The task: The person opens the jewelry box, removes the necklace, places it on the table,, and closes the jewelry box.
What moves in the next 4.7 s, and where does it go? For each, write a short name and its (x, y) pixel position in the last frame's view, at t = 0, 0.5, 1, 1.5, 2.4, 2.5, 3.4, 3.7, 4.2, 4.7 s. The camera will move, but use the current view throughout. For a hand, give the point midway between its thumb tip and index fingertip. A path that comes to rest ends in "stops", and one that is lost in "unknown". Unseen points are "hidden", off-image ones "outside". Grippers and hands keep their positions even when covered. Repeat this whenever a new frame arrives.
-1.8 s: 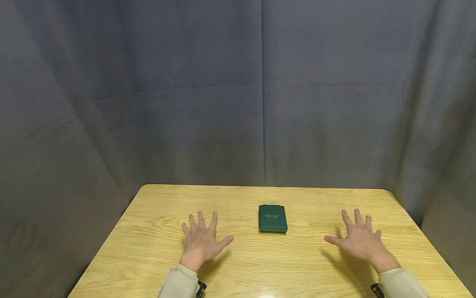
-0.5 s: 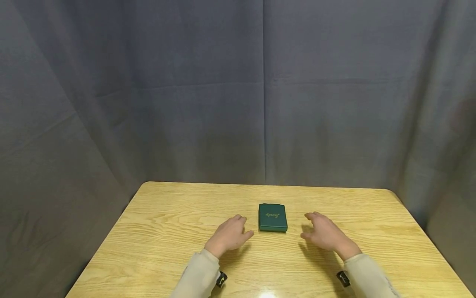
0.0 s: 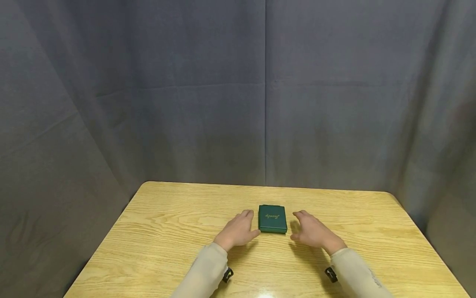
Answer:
green jewelry box lid with gold lettering: (272, 217) (272, 217) (272, 217) (272, 217) (271, 220) (271, 221) (272, 228) (271, 230) (271, 232) (271, 235)
left hand: (257, 216) (262, 215) (263, 213) (265, 212) (265, 218) (266, 219) (265, 227) (264, 228) (264, 230) (264, 232)
right hand: (289, 219) (285, 217) (279, 214) (277, 213) (276, 219) (275, 219) (276, 228) (275, 229) (275, 231) (275, 235)

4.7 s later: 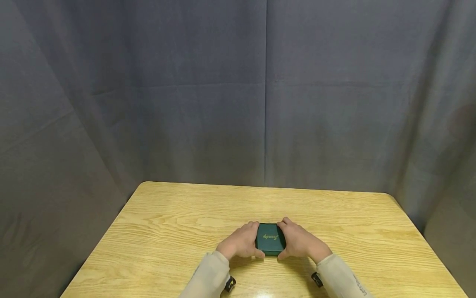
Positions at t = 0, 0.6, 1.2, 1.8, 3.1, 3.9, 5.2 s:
green jewelry box lid with gold lettering: (270, 237) (270, 241) (269, 245) (270, 252) (269, 250) (271, 252) (276, 238)
left hand: (262, 234) (263, 239) (263, 243) (262, 251) (258, 246) (261, 251) (263, 232)
right hand: (274, 236) (273, 241) (274, 245) (274, 251) (273, 246) (275, 249) (280, 234)

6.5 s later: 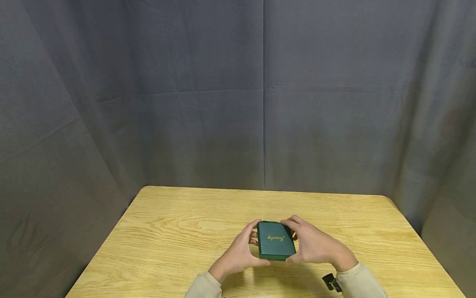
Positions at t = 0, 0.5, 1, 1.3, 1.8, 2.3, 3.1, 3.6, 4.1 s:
green jewelry box lid with gold lettering: (276, 238) (275, 236) (275, 236) (275, 236) (274, 235) (276, 235) (283, 234) (288, 235) (293, 236)
green jewelry box base with black lining: (276, 258) (275, 256) (275, 256) (274, 256) (274, 255) (273, 256) (263, 243) (265, 242) (266, 240)
right hand: (280, 235) (279, 234) (279, 232) (279, 232) (279, 231) (280, 232) (286, 231) (289, 231) (295, 233)

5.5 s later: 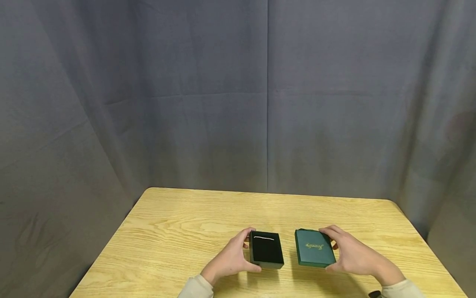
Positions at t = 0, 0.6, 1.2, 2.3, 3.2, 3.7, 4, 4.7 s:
green jewelry box lid with gold lettering: (315, 247) (324, 251) (330, 255) (330, 263) stops
green jewelry box base with black lining: (266, 249) (264, 252) (263, 257) (262, 259) (260, 258) stops
thin silver necklace: (264, 238) (262, 242) (260, 247) (259, 248) stops
left hand: (259, 241) (257, 244) (257, 248) (256, 251) (253, 252) stops
right hand: (316, 242) (324, 246) (330, 250) (332, 257) (334, 260) (333, 260) (333, 260) (329, 257)

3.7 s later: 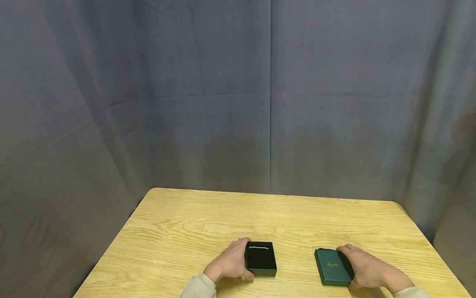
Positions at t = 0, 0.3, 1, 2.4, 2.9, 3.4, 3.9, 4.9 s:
right hand: (336, 262) (336, 263) (333, 259) (275, 243) (268, 245) (267, 249) (266, 249) (263, 247)

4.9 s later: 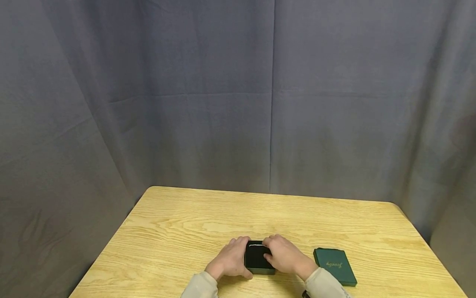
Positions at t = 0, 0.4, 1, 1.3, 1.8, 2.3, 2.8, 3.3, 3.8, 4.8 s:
right hand: (262, 247) (263, 243) (264, 241) (264, 241) (263, 240) (264, 240) (263, 238) stops

